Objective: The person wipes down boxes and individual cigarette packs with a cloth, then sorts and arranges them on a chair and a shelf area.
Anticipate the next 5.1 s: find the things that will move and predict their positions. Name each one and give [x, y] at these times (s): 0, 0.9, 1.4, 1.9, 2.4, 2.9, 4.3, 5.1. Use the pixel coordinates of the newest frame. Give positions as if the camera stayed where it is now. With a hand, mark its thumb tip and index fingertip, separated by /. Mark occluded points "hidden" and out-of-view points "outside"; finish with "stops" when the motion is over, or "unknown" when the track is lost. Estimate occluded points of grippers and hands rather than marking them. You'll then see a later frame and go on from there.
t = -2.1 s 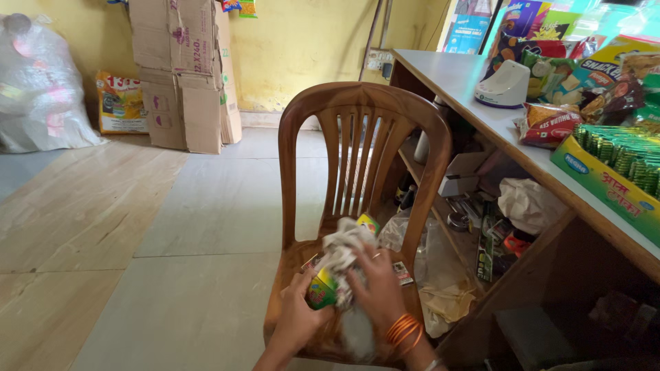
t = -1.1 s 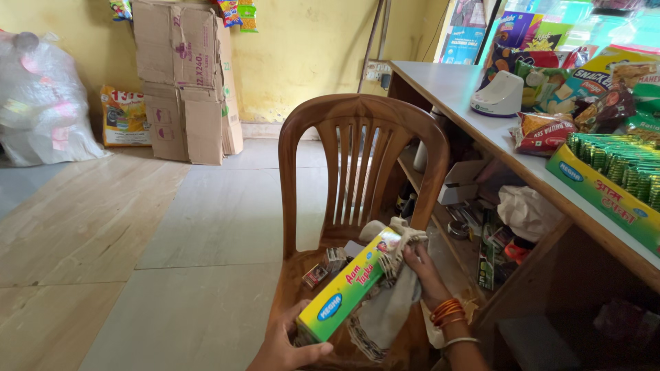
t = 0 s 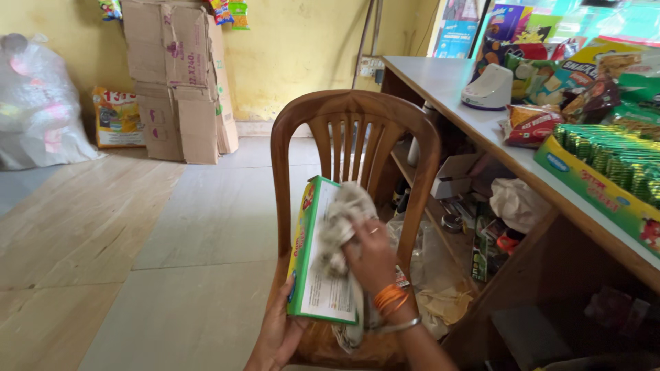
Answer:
green and yellow cardboard box: [322, 253] [319, 220] [327, 243] [330, 270] [280, 296] [334, 240] [293, 251] [263, 234]
off-white wiping cloth: [344, 227] [325, 253] [356, 245] [357, 277] [334, 232] [375, 226] [341, 240] [320, 234]
left hand: [288, 281]/[306, 273] [296, 262]/[313, 259] [299, 274]/[317, 267] [315, 250]/[298, 216] [338, 261]/[325, 231] [337, 261]/[321, 236] [245, 217]/[229, 219] [244, 239]/[273, 221]
right hand: [342, 241]/[349, 218] [319, 270]/[328, 236] [354, 219]/[362, 210] [364, 266]/[364, 244] [348, 261]/[351, 240] [385, 230]/[380, 214] [337, 261]/[343, 227] [328, 260]/[334, 235]

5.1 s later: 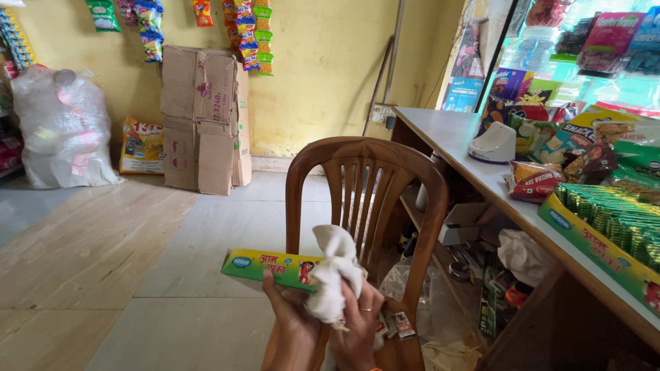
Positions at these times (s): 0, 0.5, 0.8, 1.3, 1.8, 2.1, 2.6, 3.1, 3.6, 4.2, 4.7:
green and yellow cardboard box: [278, 271] [293, 318] [324, 357] [346, 330] [324, 311] [333, 319] [319, 315] [321, 320] [321, 319] [319, 312] [320, 320]
off-white wiping cloth: [334, 276] [393, 270] [369, 272] [378, 311] [357, 302] [367, 288] [355, 316] [357, 283] [340, 297] [359, 303] [351, 279]
left hand: [261, 275]/[289, 259] [250, 306]/[277, 292] [285, 319]/[301, 308] [318, 323]/[319, 310] [301, 308]/[314, 306] [313, 303]/[335, 309] [299, 301]/[320, 300] [304, 302]/[321, 306] [297, 301]/[317, 299] [298, 295]/[319, 304] [302, 309]/[325, 307]
right hand: [340, 303]/[348, 278] [410, 274]/[423, 256] [401, 274]/[386, 266] [381, 332]/[384, 303] [328, 354]/[337, 303] [354, 351]/[357, 349] outside/[332, 365] [339, 283]/[334, 260] [338, 305]/[323, 285] [345, 336]/[325, 319] [334, 275]/[349, 246]

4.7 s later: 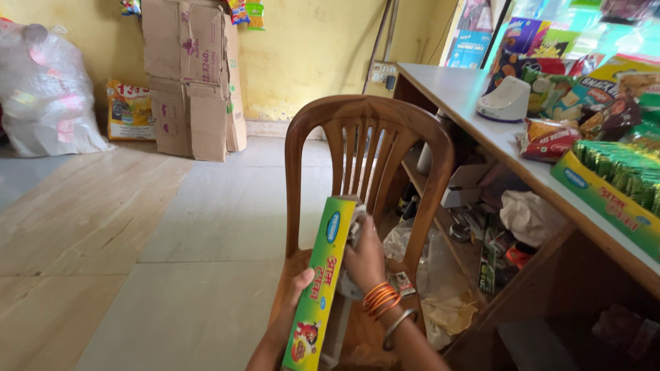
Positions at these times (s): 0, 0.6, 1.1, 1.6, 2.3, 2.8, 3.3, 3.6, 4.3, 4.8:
green and yellow cardboard box: [325, 283] [333, 255] [342, 261] [337, 263] [332, 273] [332, 261] [342, 257] [320, 291] [312, 292] [319, 299]
off-white wiping cloth: [356, 242] [344, 273] [389, 242] [382, 288] [360, 286] [367, 270] [389, 306] [405, 309] [394, 326] [398, 315]
left hand: [307, 273]/[330, 271] [300, 247]/[325, 255] [327, 250]/[345, 240] [312, 253]/[324, 264] [316, 256]/[337, 252] [313, 250]/[335, 265] [346, 257]/[314, 236] [340, 289]/[302, 264] [330, 293]/[290, 272] [284, 295]/[303, 291]
right hand: [338, 239]/[353, 210] [333, 293]/[333, 248] [359, 290]/[345, 278] [358, 327]/[347, 311] [348, 324]/[336, 304] [373, 289]/[364, 258] [397, 325]/[391, 301] [408, 329]/[406, 304] [391, 340]/[378, 318] [351, 302]/[356, 294]

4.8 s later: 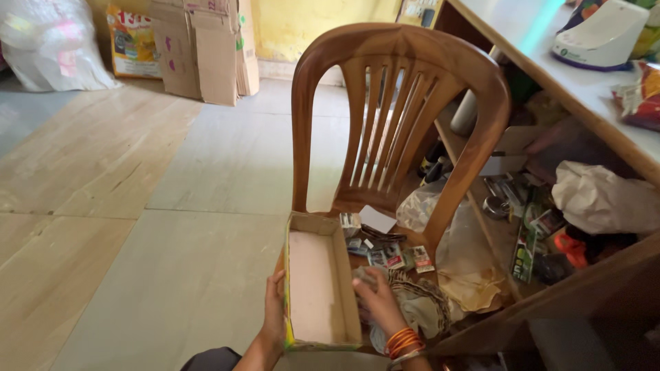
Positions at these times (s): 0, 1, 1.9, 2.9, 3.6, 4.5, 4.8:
green and yellow cardboard box: [320, 281] [341, 261] [311, 267] stops
off-white wiping cloth: [410, 309] [410, 309] [406, 273] [409, 272] [334, 237] [345, 285] [350, 280]
red and brown cigarette pack: hidden [278, 219] [344, 264] [348, 261] hidden [322, 250] [321, 244]
left hand: [278, 273]/[301, 267] [281, 224]/[265, 223] [349, 264]/[342, 235] [337, 248]/[350, 242] [333, 242]/[357, 240] [315, 249]/[318, 239] [317, 244]/[314, 233]
right hand: [358, 282]/[364, 271] [370, 268]/[370, 252] [403, 285]/[423, 267] [403, 282]/[429, 268] [329, 271]/[342, 250] [337, 309]/[352, 283] [342, 300]/[354, 278]

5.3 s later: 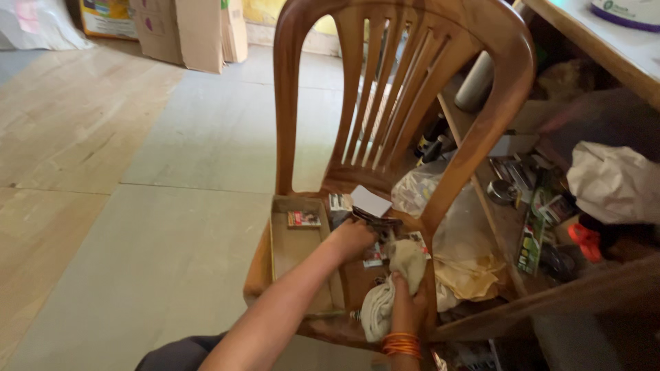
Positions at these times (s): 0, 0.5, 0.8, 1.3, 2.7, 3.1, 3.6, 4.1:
off-white wiping cloth: [396, 280] [412, 286] [413, 286] [392, 263] [365, 228] [379, 283] [328, 300] [328, 300]
white and red cigarette pack: [372, 256] [386, 247] [393, 243] hidden [335, 266] [340, 251] [331, 254] [326, 262]
left hand: [368, 257]/[368, 242] [379, 258]/[379, 245] [387, 265]/[379, 240] [339, 250]/[363, 245] [340, 257]/[358, 237] [349, 251]/[353, 237] [358, 271]/[357, 253] [356, 278]/[352, 224]
right hand: [396, 273]/[407, 270] [407, 277]/[422, 268] [407, 274]/[422, 263] [384, 263]/[404, 242] [375, 232]/[388, 213] [395, 277]/[417, 264] [366, 263]/[374, 239] [365, 267]/[372, 241]

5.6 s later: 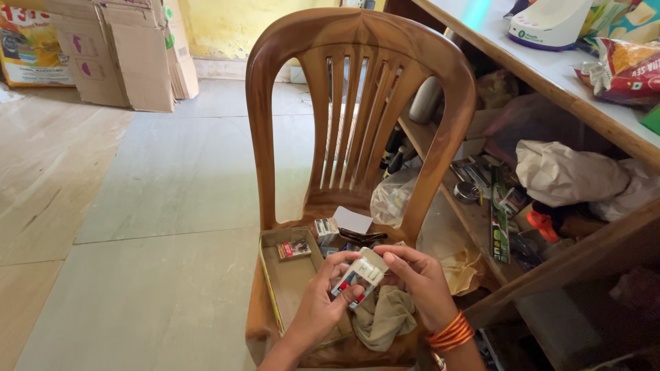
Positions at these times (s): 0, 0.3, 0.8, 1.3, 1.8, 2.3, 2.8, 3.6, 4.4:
left hand: [364, 287]/[357, 256] [362, 286]/[355, 255] [358, 280]/[347, 249] [357, 286]/[353, 247] [359, 287]/[354, 247] [361, 288]/[358, 249] [362, 289]/[359, 250] [362, 289]/[360, 249] [359, 279]/[348, 243]
right hand: [389, 257]/[376, 253] [387, 258]/[374, 252] [381, 271]/[375, 263] [384, 282]/[370, 258] [384, 276]/[378, 255] [377, 282]/[368, 261] [380, 283]/[370, 265] [387, 284]/[382, 265] [369, 277]/[376, 247]

